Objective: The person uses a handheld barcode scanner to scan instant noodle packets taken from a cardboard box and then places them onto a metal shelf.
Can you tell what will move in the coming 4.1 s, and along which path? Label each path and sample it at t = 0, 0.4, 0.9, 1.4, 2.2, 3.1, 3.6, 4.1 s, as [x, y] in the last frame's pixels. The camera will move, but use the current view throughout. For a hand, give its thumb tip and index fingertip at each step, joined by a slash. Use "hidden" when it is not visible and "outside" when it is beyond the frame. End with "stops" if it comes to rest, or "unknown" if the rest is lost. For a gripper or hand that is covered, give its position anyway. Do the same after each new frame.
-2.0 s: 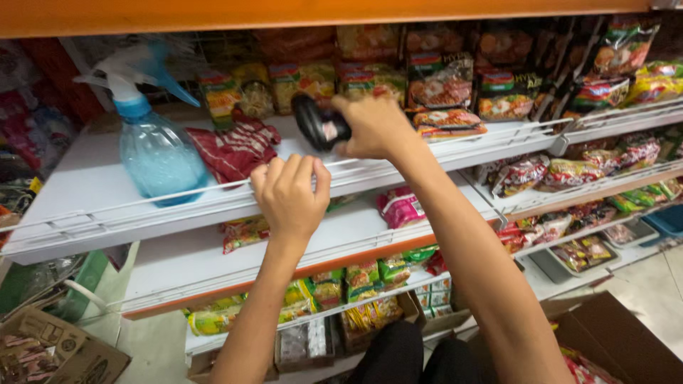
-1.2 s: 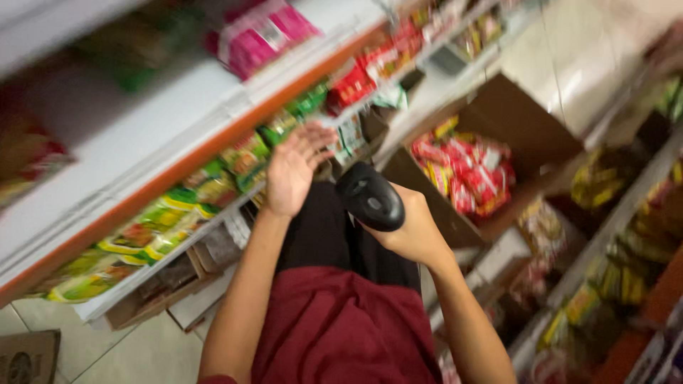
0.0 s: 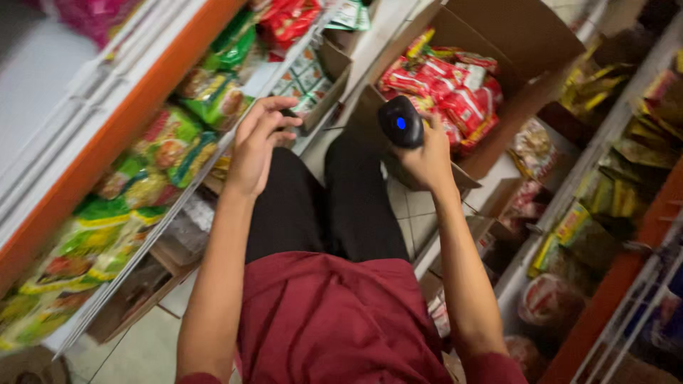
black handheld barcode scanner: [400, 122] [402, 152] [392, 165] [419, 177] [482, 132] [492, 113] [525, 152] [513, 150]
large open cardboard box of noodles: [470, 91] [465, 92] [463, 92] [453, 93] [453, 93] [453, 93] [434, 106] [429, 118]
red and yellow Sarimi noodle packet: [464, 110] [464, 110] [464, 110] [464, 110] [443, 103] [433, 95] [476, 118] [464, 136]
left hand: [275, 113]/[288, 103] [301, 124]/[312, 117] [338, 124]/[350, 120] [397, 117]/[404, 115] [430, 108]/[419, 105] [395, 86]/[402, 82] [408, 130]/[411, 108] [388, 170]/[394, 162]
right hand: [395, 146]/[403, 123] [401, 167]/[412, 160] [393, 180]/[404, 175] [417, 193]/[422, 187] [467, 142]/[463, 139] [463, 112]/[464, 96] [495, 138]/[497, 128] [481, 147]/[482, 136]

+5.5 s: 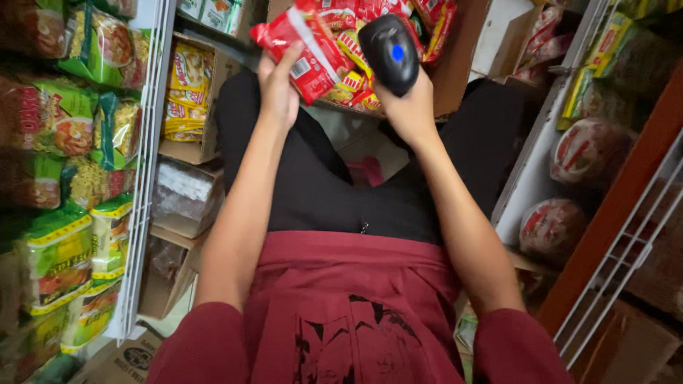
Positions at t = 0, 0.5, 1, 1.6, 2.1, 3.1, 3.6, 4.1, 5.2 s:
black handheld barcode scanner: [388, 54] [366, 76] [355, 94] [395, 76] [345, 58] outside outside outside outside
red and yellow Sarimi noodle packet: [303, 51] [320, 46] [322, 43] [314, 44] [295, 127] outside outside outside outside
left hand: [296, 45]/[290, 31] [318, 49]/[320, 34] [319, 51]/[319, 35] [324, 69]/[309, 41] [281, 127]/[289, 133] outside outside outside outside
right hand: [376, 81]/[385, 63] [360, 104]/[367, 81] [352, 119]/[357, 91] [375, 90]/[374, 92] [332, 87]/[318, 77] outside outside outside outside

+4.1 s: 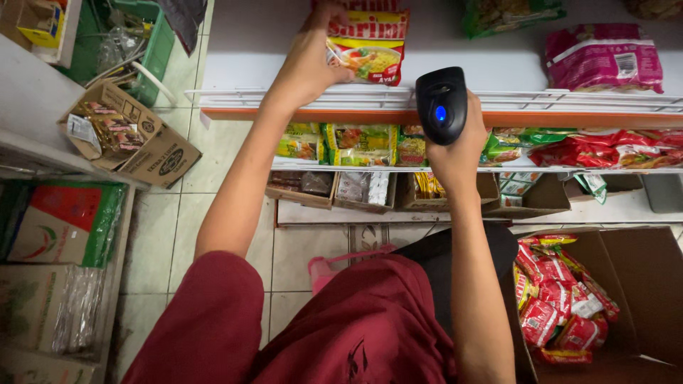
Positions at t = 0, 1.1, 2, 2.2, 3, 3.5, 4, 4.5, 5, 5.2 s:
black handheld barcode scanner: [441, 105] [433, 101] [436, 100] [438, 99] [643, 307] [641, 346] [622, 323] [579, 316] [617, 350] [591, 301]
red and yellow Sarimi noodle packet: [363, 46] [364, 23] [365, 18] [368, 16] hidden hidden hidden hidden hidden hidden
red and yellow Sarimi noodle packet: [539, 320] [539, 320] [539, 320] [539, 320] [539, 320] [539, 320] [518, 308] [544, 276] [573, 288] [546, 287]
left hand: [352, 75]/[341, 19] [397, 72]/[382, 68] [404, 58]/[378, 53] [406, 57]/[376, 62] [573, 274]/[581, 271] [517, 302]/[523, 282] [516, 300]/[515, 288] [539, 262]/[536, 257] [566, 264]/[566, 257] [543, 268]/[548, 258]
right hand: [428, 126]/[451, 88] [427, 118]/[445, 81] [430, 118]/[446, 84] [434, 117]/[449, 82] [615, 307]/[632, 308] [609, 332]/[613, 335] [598, 319]/[601, 319] [571, 331]/[589, 322] [627, 344]/[593, 326] [589, 308]/[561, 287]

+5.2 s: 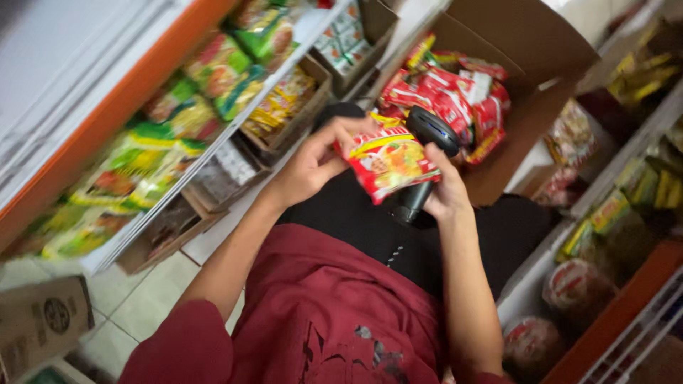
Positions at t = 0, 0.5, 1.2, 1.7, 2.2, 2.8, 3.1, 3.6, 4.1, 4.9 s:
black handheld barcode scanner: [431, 135] [252, 112] [173, 117] [175, 125] [172, 119] [362, 80] [470, 107] [461, 114] [468, 108] [463, 136]
red and yellow Sarimi noodle packet: [388, 158] [128, 180] outside outside outside outside stops
red and yellow Sarimi noodle packet: [452, 110] [452, 110] [452, 110] [452, 110] [452, 110] [452, 110] [452, 110] [452, 110] [452, 110] [410, 122]
left hand: [354, 162]/[347, 153] [148, 215]/[100, 159] outside outside outside [319, 108]/[325, 88] [413, 121]/[418, 107] [407, 148]/[421, 140] [406, 149]/[426, 121] [412, 151]/[401, 100]
right hand: [430, 146]/[407, 139] [225, 155]/[225, 108] [150, 156]/[140, 121] [155, 159]/[150, 138] [150, 155]/[150, 132] [333, 106]/[341, 91] [450, 124]/[453, 123] [452, 128]/[458, 124] [455, 123]/[461, 118] [440, 154]/[441, 150]

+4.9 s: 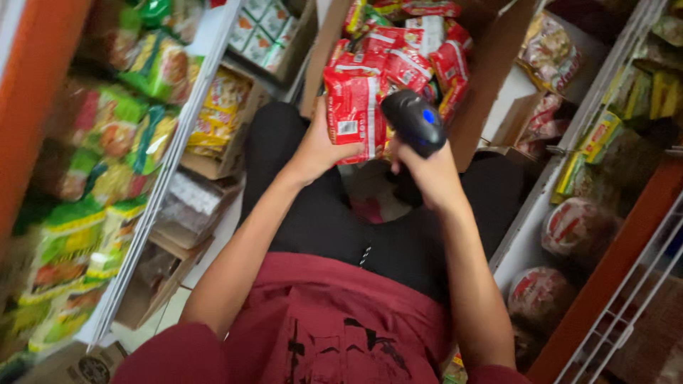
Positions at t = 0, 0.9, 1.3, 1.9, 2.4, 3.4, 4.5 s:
black handheld barcode scanner: [414, 123] [333, 163] [185, 156] outside outside [264, 113] [416, 107]
red and yellow Sarimi noodle packet: [356, 114] [239, 268] outside outside outside outside outside
red and yellow Sarimi noodle packet: [407, 69] [407, 69] [407, 69] [407, 69] [407, 69] [407, 69] [385, 98]
left hand: [364, 146]/[342, 91] [263, 228]/[264, 210] [82, 309]/outside outside outside [187, 164]/[179, 155] [381, 108]/[358, 81]
right hand: [392, 148]/[394, 142] [338, 181]/[315, 176] [160, 229]/[145, 155] outside outside [251, 144]/[253, 134] [406, 123]/[413, 114]

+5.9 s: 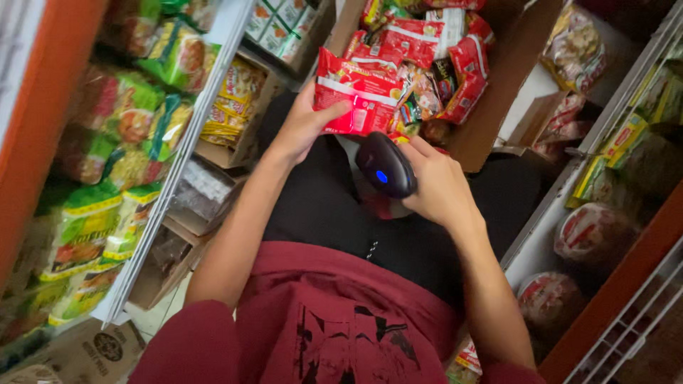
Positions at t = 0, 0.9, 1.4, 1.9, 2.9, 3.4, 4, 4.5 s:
black handheld barcode scanner: [385, 164] [332, 96] outside outside outside outside outside outside
red and yellow Sarimi noodle packet: [357, 96] [247, 165] outside outside outside outside outside outside
left hand: [348, 104]/[344, 76] [179, 204]/[118, 144] outside outside outside outside outside outside
right hand: [405, 192]/[400, 153] [300, 158]/[299, 98] [12, 201]/outside outside outside outside outside outside

